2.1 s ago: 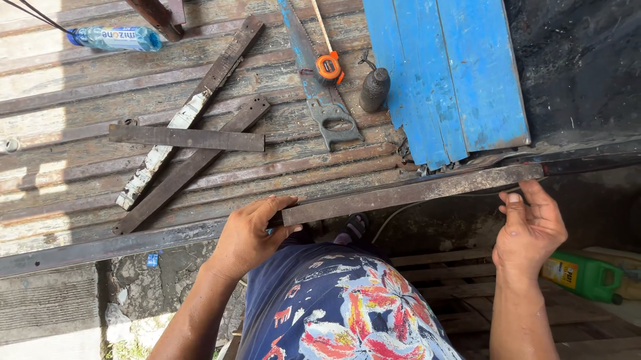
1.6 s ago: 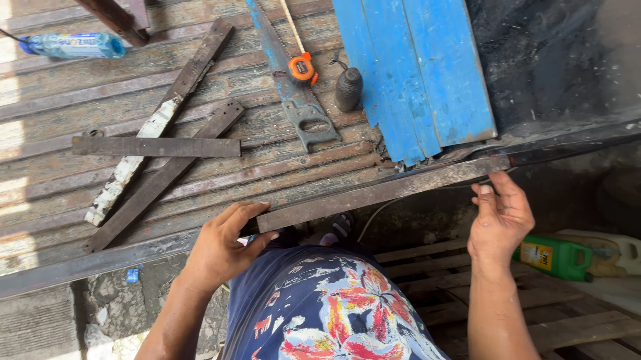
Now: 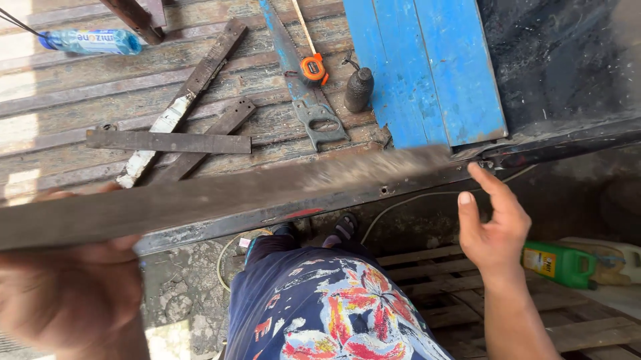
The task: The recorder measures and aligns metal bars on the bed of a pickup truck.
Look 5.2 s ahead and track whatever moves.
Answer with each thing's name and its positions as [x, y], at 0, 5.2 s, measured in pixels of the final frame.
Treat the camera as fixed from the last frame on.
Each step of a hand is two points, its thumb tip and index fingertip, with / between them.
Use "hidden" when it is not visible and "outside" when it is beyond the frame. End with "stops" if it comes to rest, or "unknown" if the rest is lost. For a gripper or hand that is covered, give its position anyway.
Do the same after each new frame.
long dark brown weathered bar: [230, 192] [261, 138]
left hand: [8, 247]/[48, 218] [48, 171]/[89, 142]
right hand: [469, 195]/[479, 173] [466, 190]/[443, 179]

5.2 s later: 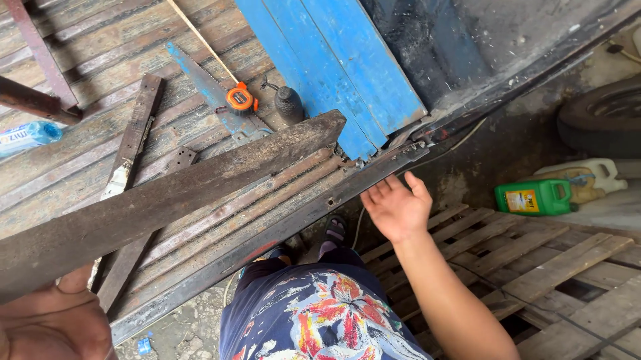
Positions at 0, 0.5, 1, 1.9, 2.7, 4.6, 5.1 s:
long dark brown weathered bar: [185, 192] [196, 202] [194, 211] [214, 236] [214, 248] [126, 259] [114, 228]
small dark grimy bottle: [289, 105] [289, 105] [289, 105] [289, 105] [289, 105] [308, 118] [327, 230]
left hand: outside [11, 277]/[46, 224] [14, 326]/[15, 272] [58, 316]/[61, 293] [51, 309]/[64, 283] outside outside
right hand: [408, 174]/[385, 170] [414, 174]/[363, 163] [373, 191]/[334, 184] [403, 249]/[401, 251] [381, 217]/[385, 188] [335, 139]/[317, 85] [368, 258]/[340, 195]

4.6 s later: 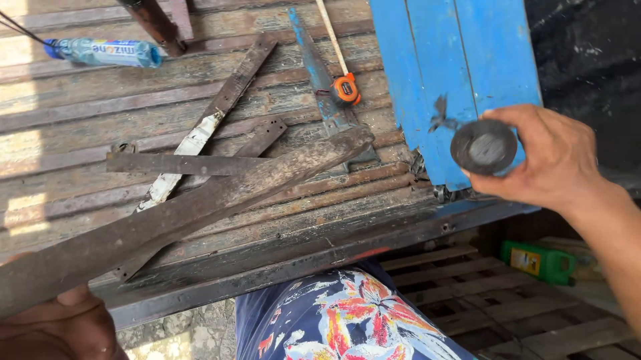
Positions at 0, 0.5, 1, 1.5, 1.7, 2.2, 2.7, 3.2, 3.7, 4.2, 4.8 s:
long dark brown weathered bar: [200, 207] [255, 187] [248, 196] [241, 191] [240, 190] [234, 186] [225, 187] [233, 183] [230, 188] [173, 189] [160, 245]
small dark grimy bottle: [484, 147] [444, 250] [419, 248] [449, 250] [447, 250] [502, 244] [569, 227] [528, 237] [425, 260] [459, 155] [382, 68]
left hand: outside [109, 221]/[134, 197] [126, 228]/[127, 195] [128, 218]/[134, 195] [134, 220]/[137, 198] [129, 221]/[134, 201] [119, 215]/[129, 191] [123, 212]/[134, 191] [117, 227]/[120, 203] [26, 265]/[34, 221] outside/[10, 327]
right hand: [473, 169]/[494, 116] [466, 289]/[462, 223] [438, 283]/[429, 224] [466, 285]/[463, 226] [465, 287]/[464, 228] [510, 279]/[528, 229] [573, 264]/[602, 220] [538, 275]/[562, 227] [448, 297]/[447, 235] [442, 183]/[458, 134] [373, 84]/[393, 58]

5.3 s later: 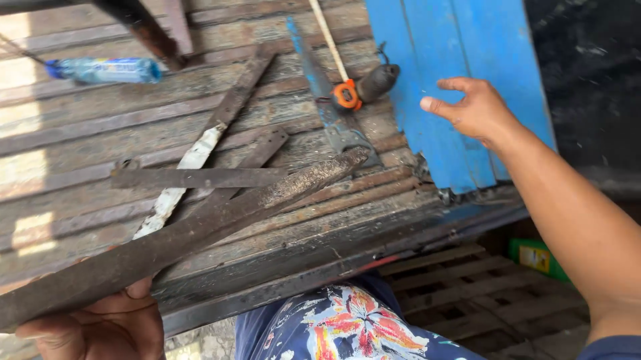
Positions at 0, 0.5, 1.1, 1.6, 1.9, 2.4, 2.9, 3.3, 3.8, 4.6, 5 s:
long dark brown weathered bar: [190, 230] [354, 221] [517, 266] [481, 245] [487, 242] [468, 240] [471, 237] [492, 245] [489, 242] [424, 232] [437, 236]
left hand: [30, 319]/[64, 284] [194, 251]/[232, 221] [358, 311]/[373, 255] [371, 282]/[360, 253] [375, 276]/[364, 251] [302, 232]/[311, 227] [278, 248]/[284, 230] [296, 269]/[287, 228] [313, 268]/[299, 233] [318, 266]/[311, 244] [301, 271]/[291, 245]
right hand: [424, 107]/[441, 84] outside/[634, 235] outside [587, 235]/[605, 219] [592, 235]/[612, 218] [625, 238]/[621, 219] outside outside [638, 242]/outside [555, 217]/[549, 203] [590, 225]/[591, 202]

